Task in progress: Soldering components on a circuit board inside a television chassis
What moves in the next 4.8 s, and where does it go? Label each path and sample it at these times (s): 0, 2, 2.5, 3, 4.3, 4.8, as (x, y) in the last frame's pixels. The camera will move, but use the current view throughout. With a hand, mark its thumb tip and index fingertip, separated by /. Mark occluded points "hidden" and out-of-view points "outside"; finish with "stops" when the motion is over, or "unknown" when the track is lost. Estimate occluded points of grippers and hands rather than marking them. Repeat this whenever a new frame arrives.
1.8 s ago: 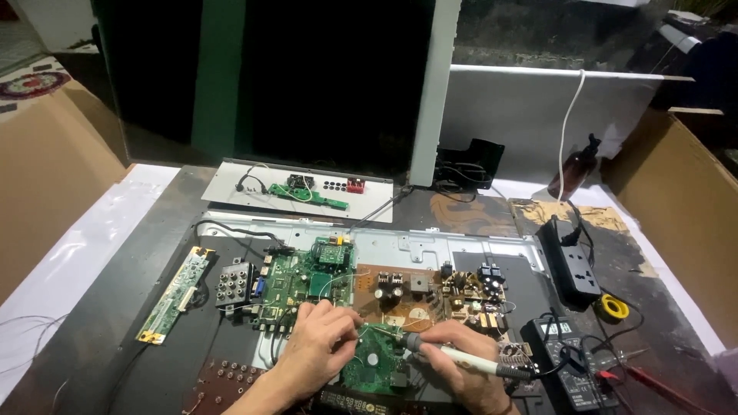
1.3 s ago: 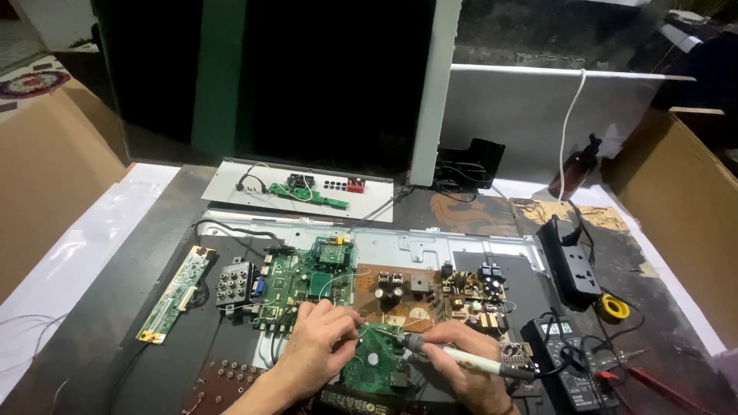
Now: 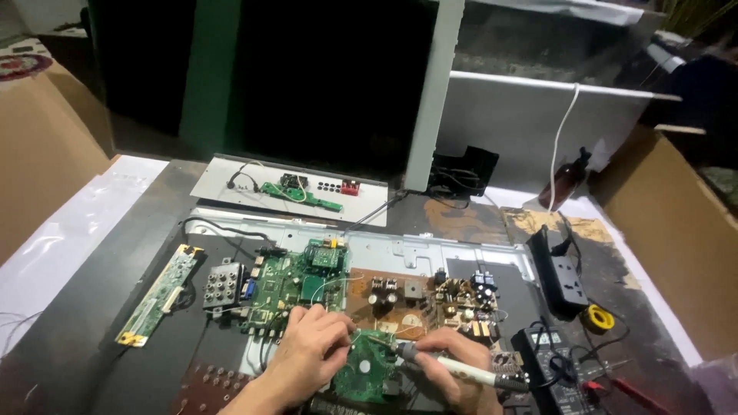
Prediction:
white and grey soldering iron: (443, 363) hidden hidden (418, 356) (440, 354) (429, 364)

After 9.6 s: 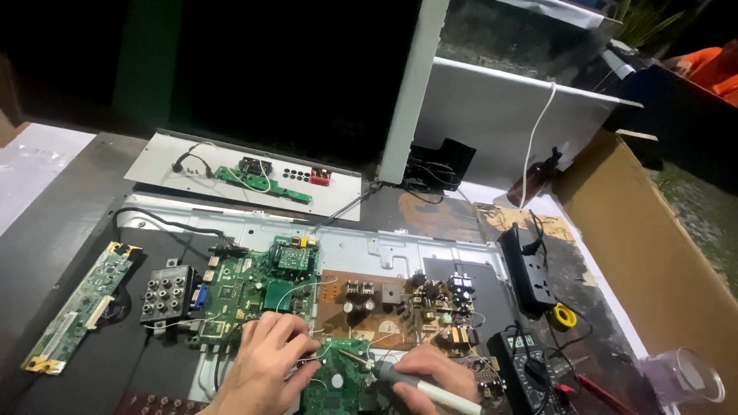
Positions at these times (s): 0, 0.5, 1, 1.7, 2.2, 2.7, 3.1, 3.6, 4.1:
white and grey soldering iron: (416, 384) (416, 384) (416, 383) (416, 383) (420, 384) (429, 383) (429, 385) (431, 386) (487, 357)
right hand: (393, 380)/(393, 365) (393, 380)/(393, 367) (396, 379)/(392, 367) (391, 381)/(390, 368) (398, 391)/(398, 375) (408, 381)/(405, 368) (410, 382)/(406, 371) (412, 384)/(406, 371) (477, 342)/(461, 330)

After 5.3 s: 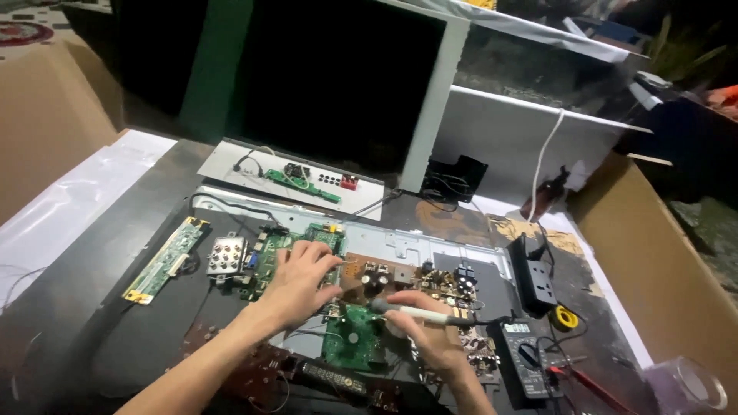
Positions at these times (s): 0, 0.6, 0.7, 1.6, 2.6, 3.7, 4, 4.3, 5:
white and grey soldering iron: (415, 312) (501, 304) (495, 304) (491, 316) (477, 333) (461, 342) stops
left hand: (341, 292)/(340, 265) (359, 405)/(356, 372) (358, 410)/(358, 371) (354, 393)/(365, 348) (394, 314)/(383, 314) (377, 316)/(388, 317) stops
right hand: (388, 314)/(384, 302) (489, 295)/(488, 282) (478, 297)/(483, 282) (477, 313)/(473, 304) (454, 321)/(451, 315) (438, 326)/(440, 323) stops

